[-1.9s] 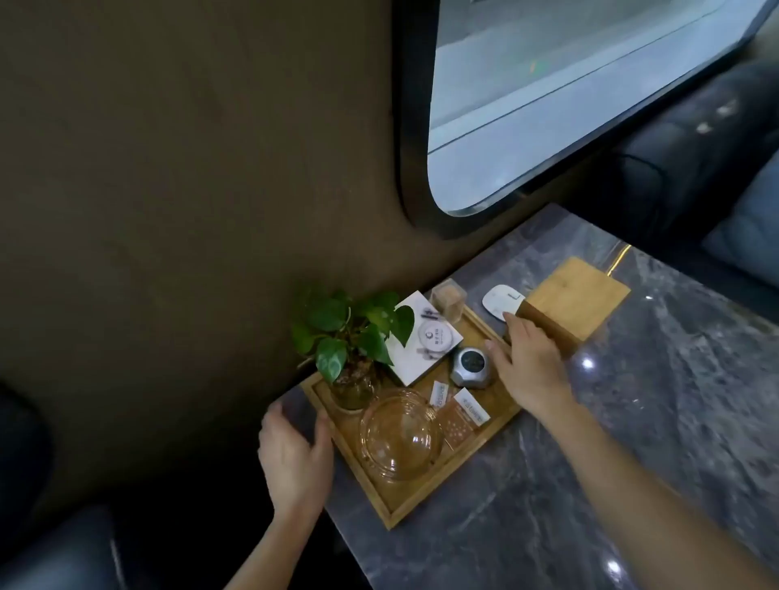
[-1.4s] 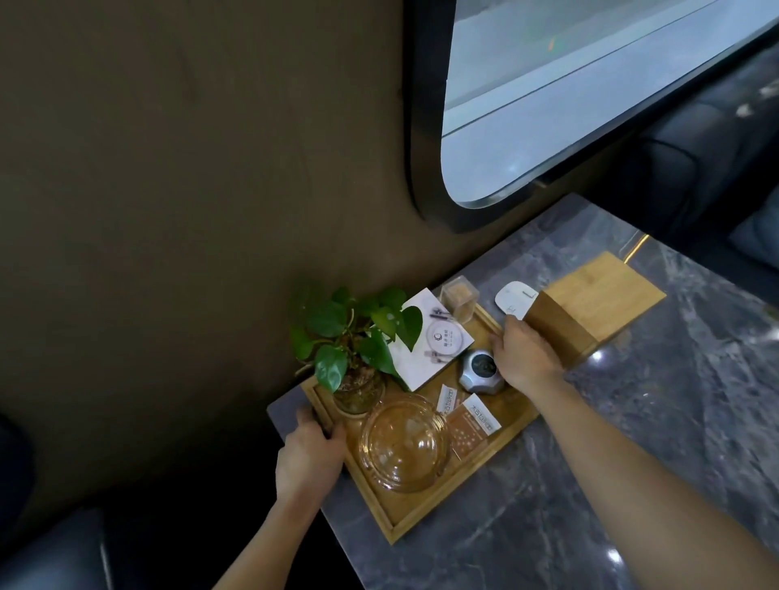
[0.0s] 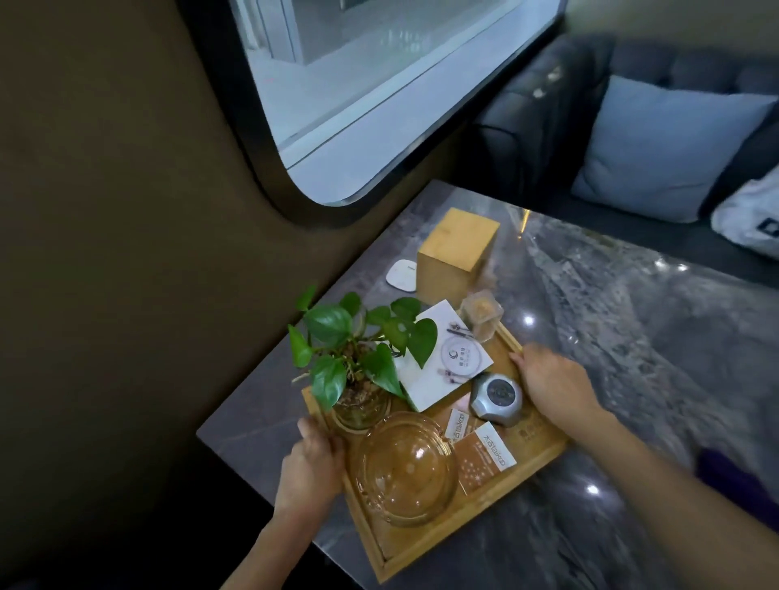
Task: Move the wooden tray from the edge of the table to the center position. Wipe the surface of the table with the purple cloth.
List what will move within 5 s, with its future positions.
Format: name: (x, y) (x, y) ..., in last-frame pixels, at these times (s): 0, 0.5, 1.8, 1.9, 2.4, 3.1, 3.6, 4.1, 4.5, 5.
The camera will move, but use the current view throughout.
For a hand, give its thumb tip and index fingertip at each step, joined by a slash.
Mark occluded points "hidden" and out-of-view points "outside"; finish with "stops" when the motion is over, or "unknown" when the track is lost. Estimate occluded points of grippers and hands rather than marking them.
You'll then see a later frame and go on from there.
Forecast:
wooden tray: (432, 438) (535, 478) (526, 468) stops
purple cloth: (736, 487) (736, 487) (736, 487) (736, 487) outside outside (752, 432) (555, 298) (424, 264) (372, 313)
left hand: (332, 432)/(320, 434) (438, 443)/(424, 433) (573, 503)/(563, 516) (620, 516)/(602, 518) (659, 561)/(646, 525) (627, 581)/(641, 550) (642, 504)/(625, 495) (390, 372)/(375, 364) (316, 420)/(270, 393) (309, 422)/(273, 399)
right hand: (514, 365)/(533, 372) (638, 416)/(643, 424) (692, 438)/(690, 447) (702, 446)/(702, 455) (714, 572)/(726, 488) (761, 545)/outside (711, 446)/(751, 395) (538, 321)/(572, 258) (422, 289)/(442, 225) (371, 315)/(400, 287)

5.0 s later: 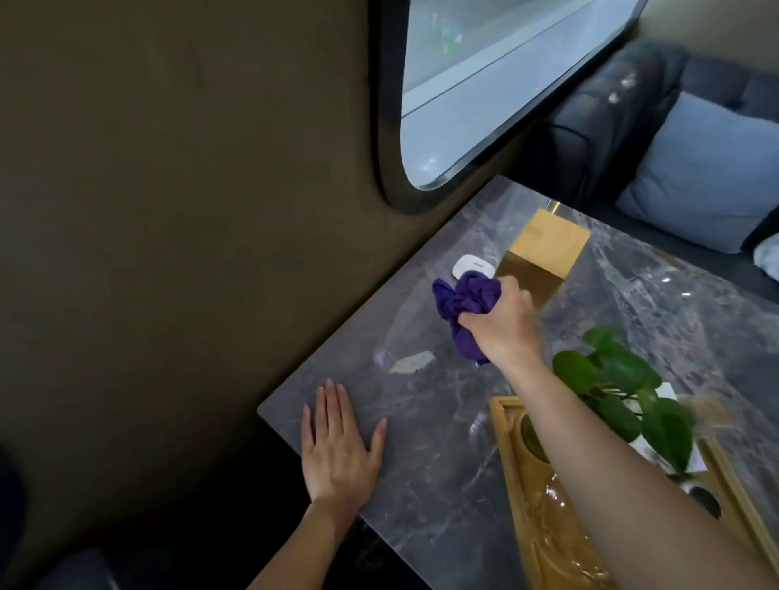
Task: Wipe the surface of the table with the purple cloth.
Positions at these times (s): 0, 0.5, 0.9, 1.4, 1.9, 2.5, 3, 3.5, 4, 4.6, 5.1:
purple cloth: (469, 310) (464, 328) (447, 335) (408, 345) (405, 346) (357, 436) (412, 385) (378, 462) (332, 566) outside outside
left hand: (383, 415)/(335, 384) (380, 416)/(336, 400) (379, 416)/(335, 399) (380, 415)/(336, 397) (322, 385)/(304, 352) (319, 390)/(308, 358) (321, 391)/(307, 359) (321, 390)/(308, 358) (324, 392)/(308, 360) (485, 486)/(462, 423) (487, 473)/(468, 422)
right hand: (460, 311)/(490, 286) (448, 353)/(460, 321) (456, 315)/(458, 333) (377, 367)/(403, 339) (385, 370)/(404, 320) (350, 481)/(339, 440) (415, 388)/(431, 328) (368, 488)/(373, 438) (340, 567)/(329, 506) (552, 561)/(545, 487) outside

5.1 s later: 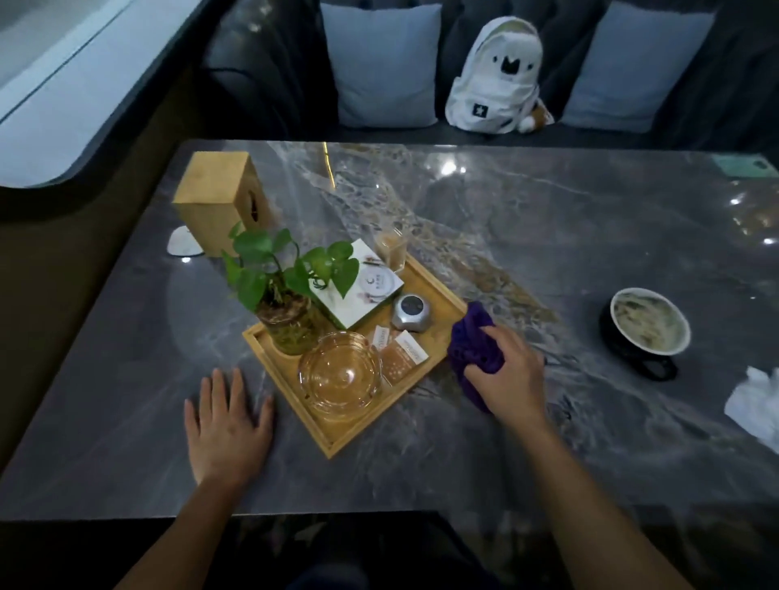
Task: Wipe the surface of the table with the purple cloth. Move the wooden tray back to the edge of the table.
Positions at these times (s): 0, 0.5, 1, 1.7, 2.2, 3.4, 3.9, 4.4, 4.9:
wooden tray: (359, 341) (359, 341) (365, 345) (364, 356) (304, 375) (230, 395) (231, 393) (174, 398) (160, 397)
purple cloth: (475, 353) (523, 365) (496, 335) (496, 335) (496, 335) hidden hidden hidden hidden
left hand: (267, 395)/(235, 368) (269, 397)/(234, 371) (292, 355)/(267, 365) (277, 367)/(275, 383) (209, 419)/(202, 430) (234, 440)/(110, 481) (254, 436)/(163, 477) (182, 446)/(58, 481) (155, 455)/(36, 489)
right hand: (465, 366)/(477, 330) (488, 373)/(509, 342) (467, 286)/(473, 281) (440, 289)/(449, 294) (362, 287)/(371, 294) (285, 282)/(299, 269) (289, 293)/(289, 299) (234, 297)/(242, 309) (212, 300)/(224, 310)

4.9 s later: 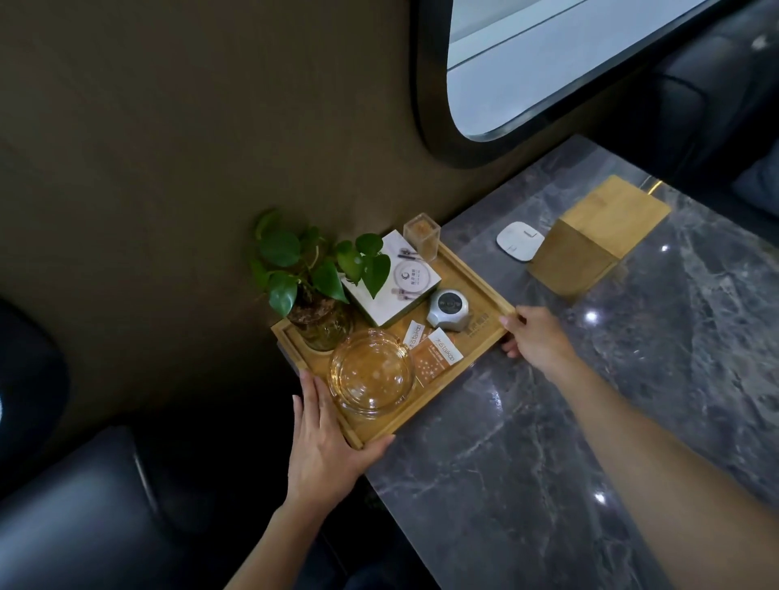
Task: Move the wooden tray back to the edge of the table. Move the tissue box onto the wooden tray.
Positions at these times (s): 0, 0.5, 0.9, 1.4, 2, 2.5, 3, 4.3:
wooden tissue box: (596, 235) (596, 235) (596, 235) (602, 232) (575, 222) (551, 224) (553, 225) (479, 225)
left hand: (397, 433)/(315, 364) (381, 427)/(325, 365) (475, 332)/(439, 303) (629, 250)/(597, 194) (596, 215)/(554, 173) (542, 186)/(538, 197) (576, 215)/(543, 170) (514, 241)/(478, 211)
right hand: (504, 316)/(503, 330) (514, 319)/(518, 322) (578, 294)/(578, 297) (630, 232)/(633, 239) (628, 232)/(633, 232) (583, 229)/(575, 230) (596, 208)/(626, 202) (515, 199)/(538, 194)

